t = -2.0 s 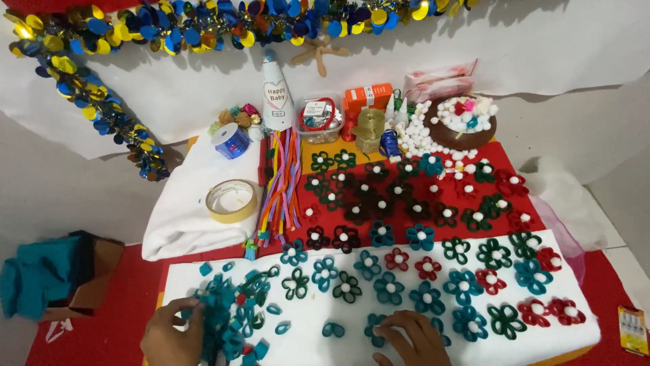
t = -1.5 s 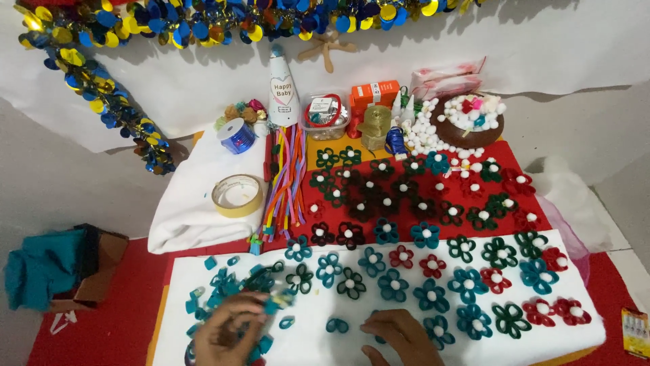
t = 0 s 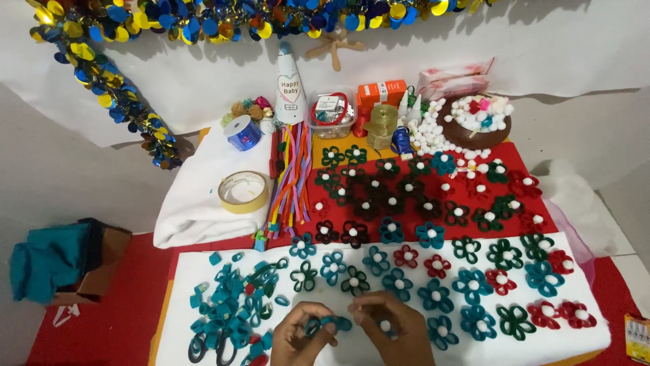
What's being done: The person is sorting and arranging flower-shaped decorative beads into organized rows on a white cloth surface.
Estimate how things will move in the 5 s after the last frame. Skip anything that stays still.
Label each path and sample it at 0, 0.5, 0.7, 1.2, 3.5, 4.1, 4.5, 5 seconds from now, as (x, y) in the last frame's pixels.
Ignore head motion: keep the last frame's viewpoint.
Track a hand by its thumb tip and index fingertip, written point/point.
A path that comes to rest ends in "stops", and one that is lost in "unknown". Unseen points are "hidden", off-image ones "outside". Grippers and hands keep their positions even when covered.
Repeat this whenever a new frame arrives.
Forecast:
teal petal loop: (328, 323) (343, 321) (345, 321) (343, 311) (332, 311) stops
teal petal loop: (312, 326) (322, 323) (321, 323) (310, 328) (326, 353) hidden hidden hidden
left hand: (336, 321)/(332, 314) (338, 317)/(346, 306) (339, 317)/(344, 304) (338, 324)/(333, 300) (368, 344)/(370, 331) (232, 188)/(238, 181) (213, 191)/(229, 179) (207, 191)/(211, 194)
right hand: (356, 311)/(353, 305) (350, 328)/(346, 312) (351, 322)/(348, 313) (351, 314)/(350, 304) (370, 362)/(360, 345) (381, 358)/(381, 344) (393, 348)/(392, 335) (409, 350)/(408, 334)

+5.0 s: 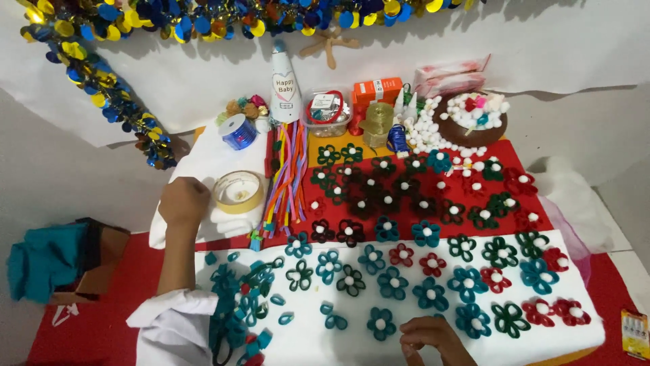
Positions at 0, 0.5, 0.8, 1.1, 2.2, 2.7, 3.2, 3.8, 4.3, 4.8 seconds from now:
teal petal loop: hidden (196, 185) hidden hidden hidden hidden hidden (204, 197) (310, 300) (333, 309)
left hand: (203, 190)/(206, 193) (223, 179)/(224, 177) (231, 185)/(226, 181) (256, 220)/(260, 220) (275, 247)/(275, 240) (315, 278)/(309, 287) (266, 230)/(262, 224) (221, 188)/(229, 180) (302, 291)/(319, 270) (320, 310)/(329, 285)
right hand: (404, 347)/(402, 331) (405, 356)/(401, 332) (396, 346)/(397, 333) (377, 333)/(375, 324) (379, 338)/(375, 329) (383, 344)/(380, 335) (385, 347)/(382, 339) (386, 350)/(382, 340) (338, 321)/(336, 306) (346, 312)/(344, 306)

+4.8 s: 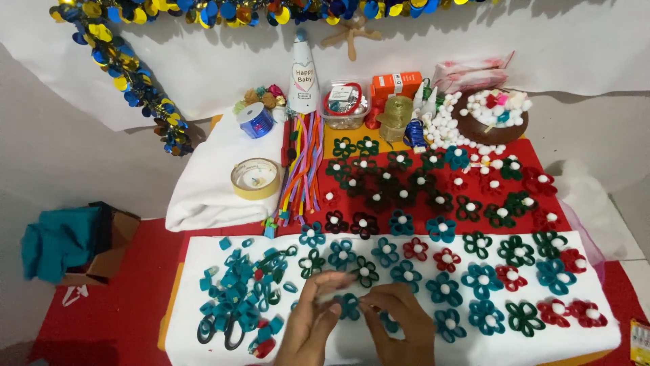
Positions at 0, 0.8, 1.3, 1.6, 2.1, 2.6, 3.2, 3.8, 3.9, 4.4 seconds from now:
teal petal loop: hidden hidden hidden hidden hidden (222, 276) (334, 303) (355, 331) (356, 331) (359, 312)
left hand: (337, 300)/(345, 276) (342, 323)/(344, 295) (340, 323)/(339, 290) (341, 322)/(339, 288) (247, 291)/(229, 278) (227, 279)/(228, 276) (325, 302)/(321, 308) (353, 325)/(359, 313) (356, 327)/(361, 315) (359, 314)/(349, 313)
right hand: (362, 304)/(360, 297) (360, 303)/(358, 295) (355, 299)/(351, 297) (359, 304)/(352, 297) (396, 302)/(389, 291) (399, 310)/(393, 301) (340, 312)/(341, 305) (362, 321)/(360, 323) (363, 319)/(360, 321) (359, 326)/(360, 314)

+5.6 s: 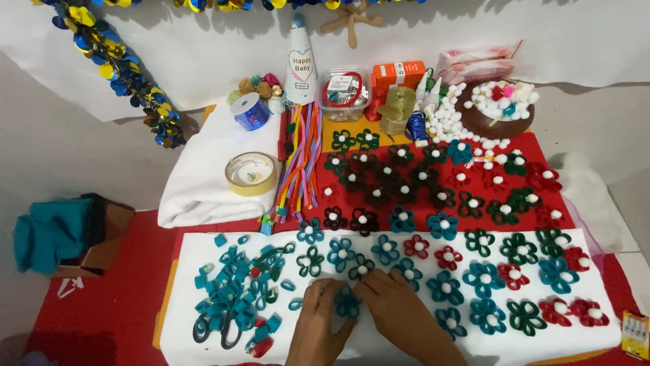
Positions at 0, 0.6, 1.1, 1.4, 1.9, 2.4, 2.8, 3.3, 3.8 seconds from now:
left hand: (350, 322)/(345, 282) (344, 320)/(337, 285) (348, 318)/(337, 289) (349, 320)/(336, 290) (349, 320)/(335, 291) (347, 324)/(337, 285) (339, 318)/(344, 283) (342, 322)/(342, 283) (338, 307)/(327, 284)
right hand: (373, 299)/(357, 296) (356, 292)/(355, 296) (353, 284)/(347, 285) (349, 281)/(352, 289) (345, 281)/(352, 282) (361, 287)/(360, 285) (359, 301)/(361, 304) (357, 304)/(356, 304) (393, 290)/(393, 274)

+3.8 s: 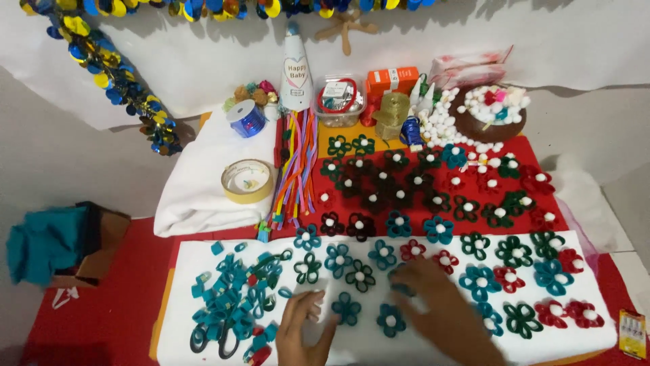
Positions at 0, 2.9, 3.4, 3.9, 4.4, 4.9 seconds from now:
small white pom-pom: hidden hidden (439, 116) (464, 108) (364, 307) (348, 308)
right hand: (391, 296)/(391, 280) (440, 127)/(441, 119) (440, 125)/(439, 123) (466, 109)/(463, 101) (367, 312)/(360, 303) (348, 312)/(343, 301)

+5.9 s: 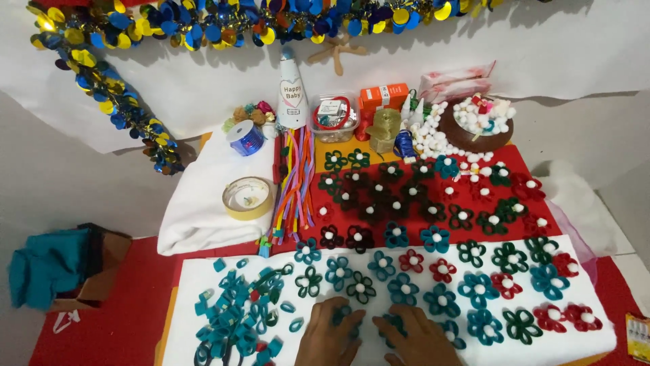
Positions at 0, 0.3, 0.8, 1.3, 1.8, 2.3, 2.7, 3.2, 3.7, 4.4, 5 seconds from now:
teal loop-petal flower: (347, 321) (348, 322) (363, 328) (387, 328) stops
teal flower with white center: (393, 328) (392, 324) (414, 322) (416, 328) stops
left hand: (356, 344)/(362, 314) (355, 340)/(361, 311) (374, 347)/(375, 316) (396, 352)/(399, 320) (397, 347)/(403, 315) (380, 347)/(373, 308) (357, 352)/(353, 315) (347, 348)/(339, 312) (257, 307)/(250, 289) (221, 285)/(210, 270) (255, 286)/(259, 272)
right hand: (387, 355)/(375, 319) (387, 346)/(374, 323) (409, 339)/(402, 321) (433, 334)/(429, 312) (440, 326)/(435, 308) (425, 311)/(411, 295) (426, 311)/(411, 297) (416, 302)/(404, 284) (450, 323)/(438, 310) (449, 348)/(442, 324) (454, 347)/(440, 326)

